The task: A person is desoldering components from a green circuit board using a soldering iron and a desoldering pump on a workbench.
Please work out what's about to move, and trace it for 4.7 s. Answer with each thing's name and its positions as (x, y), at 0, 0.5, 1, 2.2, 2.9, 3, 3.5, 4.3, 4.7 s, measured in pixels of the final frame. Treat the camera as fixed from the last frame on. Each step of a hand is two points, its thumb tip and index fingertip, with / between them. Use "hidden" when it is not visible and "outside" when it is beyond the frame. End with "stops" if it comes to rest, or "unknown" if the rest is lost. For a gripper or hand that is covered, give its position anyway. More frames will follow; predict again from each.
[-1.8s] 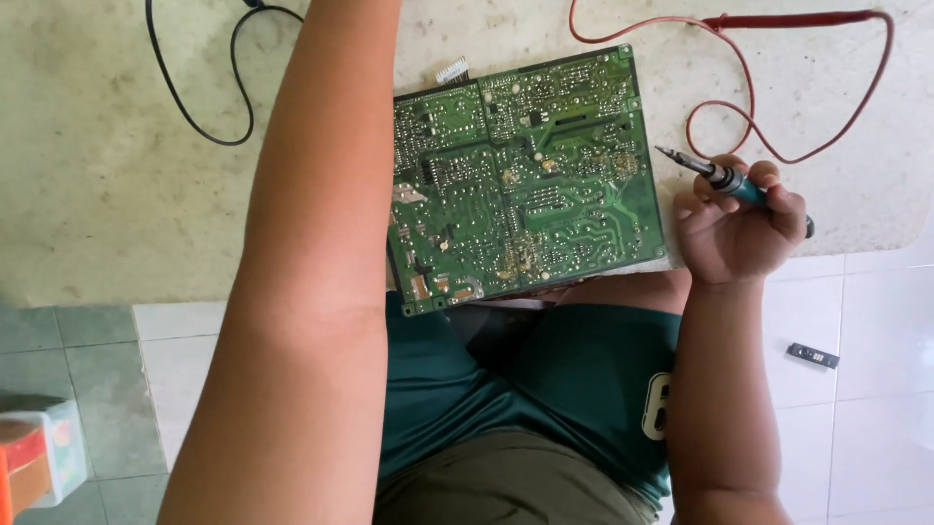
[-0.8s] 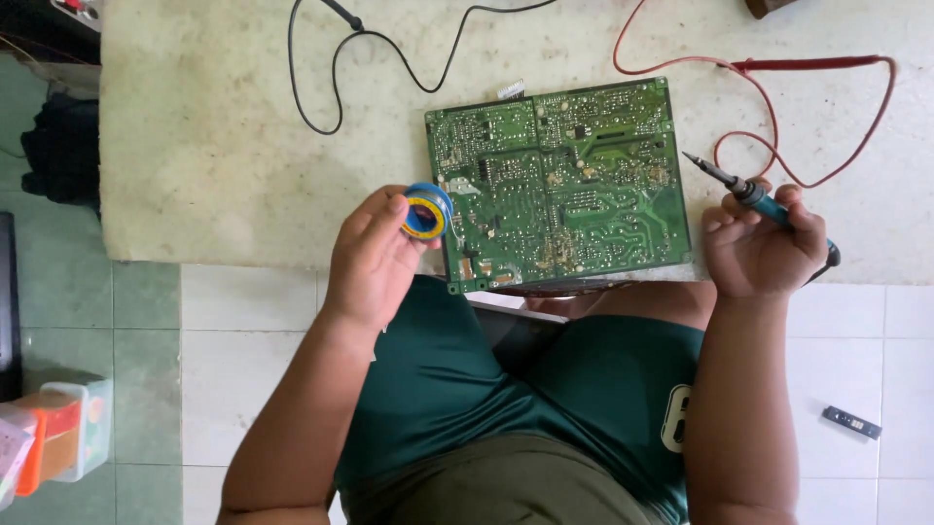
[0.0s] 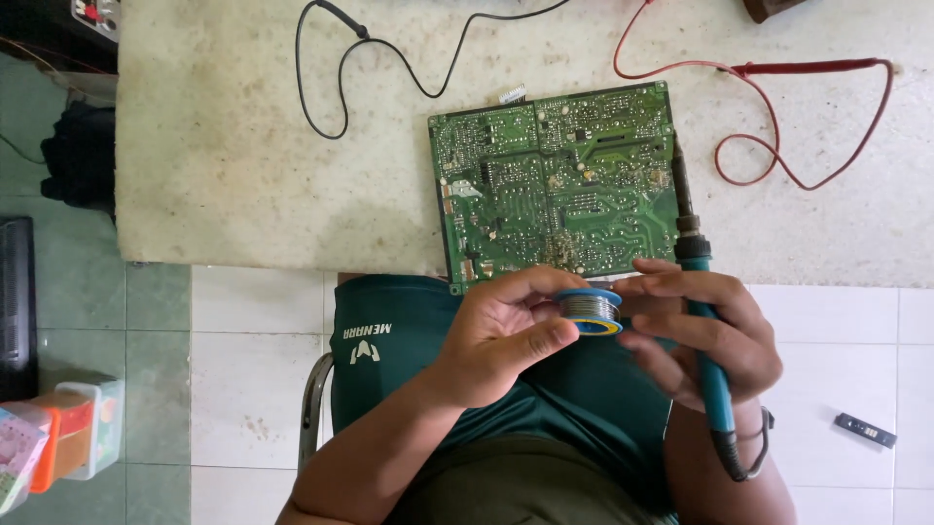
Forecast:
teal soldering iron: (700, 303) (716, 297) (729, 311) (821, 314) (744, 224) (741, 222) (733, 230) (723, 240) (719, 239)
blue solder wire spool: (588, 311) (566, 302) (535, 338) (481, 338) (469, 207) (480, 206) (500, 224) stops
left hand: (571, 330)/(584, 294) (578, 331)/(569, 317) (560, 355)/(545, 337) (504, 347)/(539, 322) (491, 203)/(488, 225) (504, 204)/(503, 222) (534, 223)/(519, 239) stops
right hand: (630, 341)/(642, 322) (657, 314)/(662, 302) (676, 319)/(681, 319) (796, 348)/(797, 346) (781, 218)/(744, 209) (781, 217)/(747, 210) (744, 235)/(738, 223) (727, 238)/(729, 232) (720, 238)/(723, 233)

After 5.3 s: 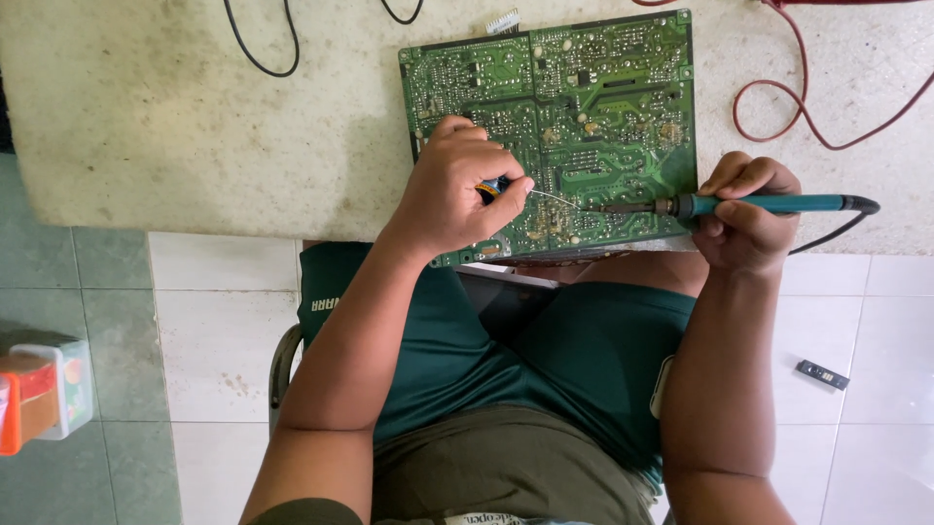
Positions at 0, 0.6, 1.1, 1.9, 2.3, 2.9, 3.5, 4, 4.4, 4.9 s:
blue solder wire spool: (493, 188) (492, 189) (492, 188) (493, 189) (493, 189) (505, 215) (488, 202) stops
right hand: (720, 203)/(728, 197) (717, 203)/(725, 196) (716, 202)/(726, 195) (715, 202)/(724, 195) (716, 200)/(724, 196) (745, 208)/(743, 201) (732, 202)/(734, 200) (726, 201)/(731, 199) (721, 203)/(727, 198) (717, 204)/(724, 198)

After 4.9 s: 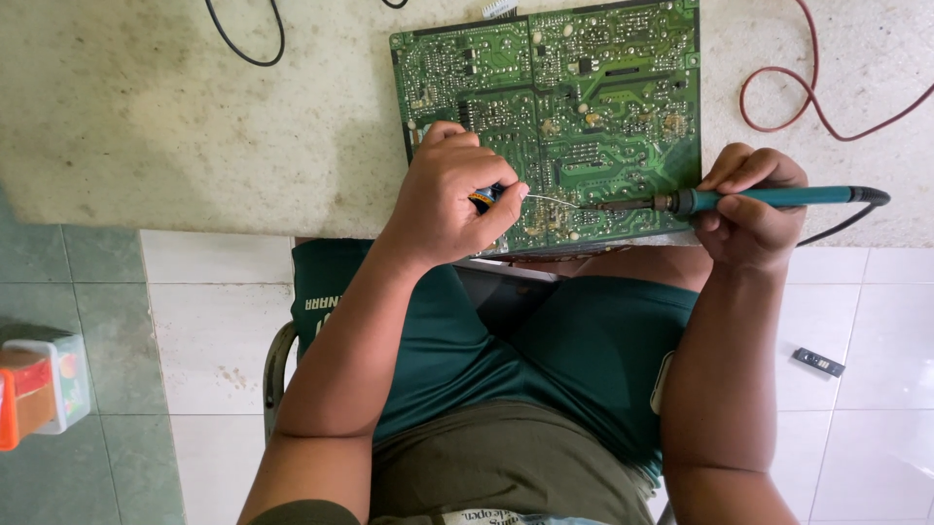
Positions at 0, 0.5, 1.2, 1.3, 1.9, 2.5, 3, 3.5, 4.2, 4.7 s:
right hand: (722, 197)/(729, 191) (720, 196)/(728, 192) (721, 196)/(729, 193) (721, 196)/(729, 193) (719, 196)/(729, 192) (720, 197)/(728, 192) (719, 195)/(728, 191) (719, 195)/(728, 191) (718, 193)/(728, 189) (749, 194)/(755, 188)

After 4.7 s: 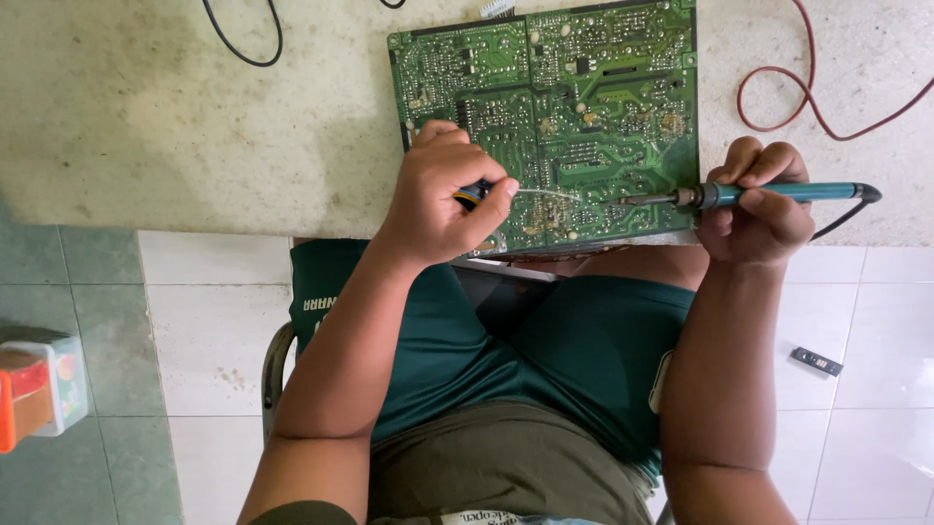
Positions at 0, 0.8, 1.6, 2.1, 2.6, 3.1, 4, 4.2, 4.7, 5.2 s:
teal soldering iron: (741, 194) (728, 199) (711, 233) (703, 230) stops
blue solder wire spool: (473, 194) (404, 178) (420, 190) stops
left hand: (513, 179)/(494, 204) (444, 166)/(430, 187) (461, 187)/(443, 205) (468, 195)/(449, 209) (469, 193)/(450, 208) stops
right hand: (747, 194)/(753, 188) (713, 201)/(729, 183) (695, 239)/(702, 223) (685, 236)/(692, 221) (685, 236)/(691, 221) (673, 232)/(686, 219) stops

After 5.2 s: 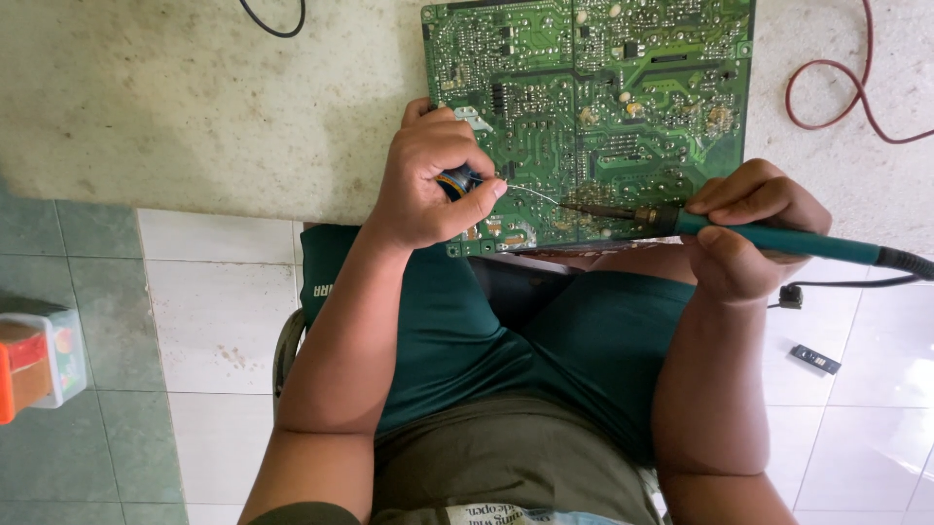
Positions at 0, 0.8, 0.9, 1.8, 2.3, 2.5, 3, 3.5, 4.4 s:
right hand: (705, 230)/(725, 221) (726, 235)/(738, 223) (744, 236)/(752, 222) (713, 239)/(728, 228) (710, 234)/(726, 227) stops

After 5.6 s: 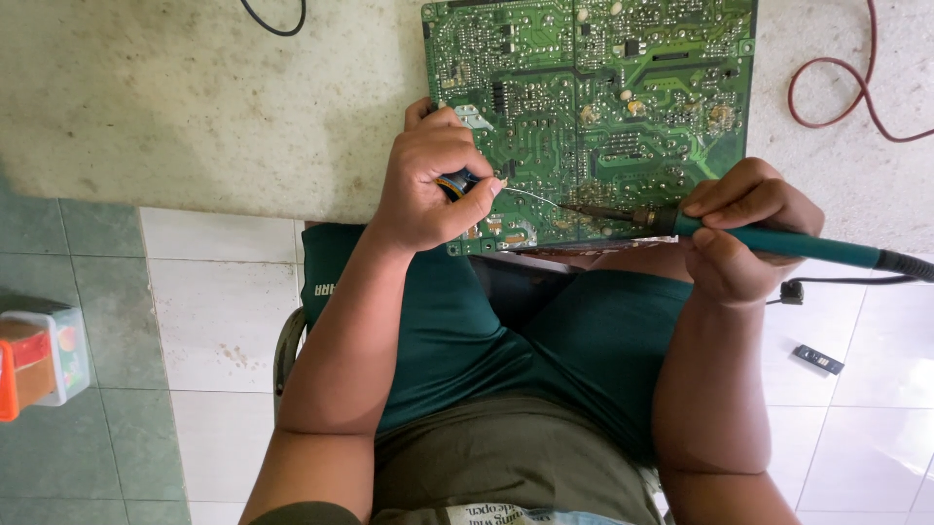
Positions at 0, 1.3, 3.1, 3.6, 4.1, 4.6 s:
teal soldering iron: (740, 235) (835, 166) (835, 158) (833, 154) stops
blue solder wire spool: (457, 184) (371, 160) hidden hidden hidden hidden
left hand: (501, 181)/(481, 198) (370, 128)/(374, 141) outside outside outside outside
right hand: (700, 229)/(719, 224) (867, 179)/(865, 170) (871, 167)/(869, 151) stops

